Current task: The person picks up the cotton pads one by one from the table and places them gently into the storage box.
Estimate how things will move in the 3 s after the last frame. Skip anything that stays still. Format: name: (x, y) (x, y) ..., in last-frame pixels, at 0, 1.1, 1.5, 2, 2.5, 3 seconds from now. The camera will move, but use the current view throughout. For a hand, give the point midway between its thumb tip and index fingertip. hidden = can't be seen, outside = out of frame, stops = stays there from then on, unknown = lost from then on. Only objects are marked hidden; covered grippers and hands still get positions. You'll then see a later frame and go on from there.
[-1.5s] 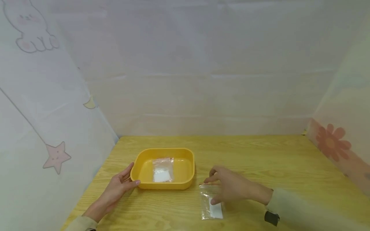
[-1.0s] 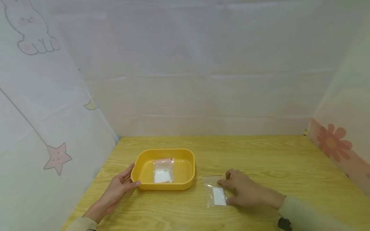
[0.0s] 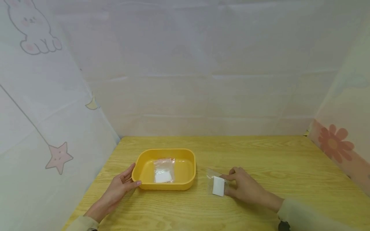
cotton pad in clear zip bag: (217, 183) (219, 182) (213, 170) (192, 158) (168, 164) hidden
right hand: (226, 186) (225, 178) (221, 166) (201, 154) (175, 160) unknown

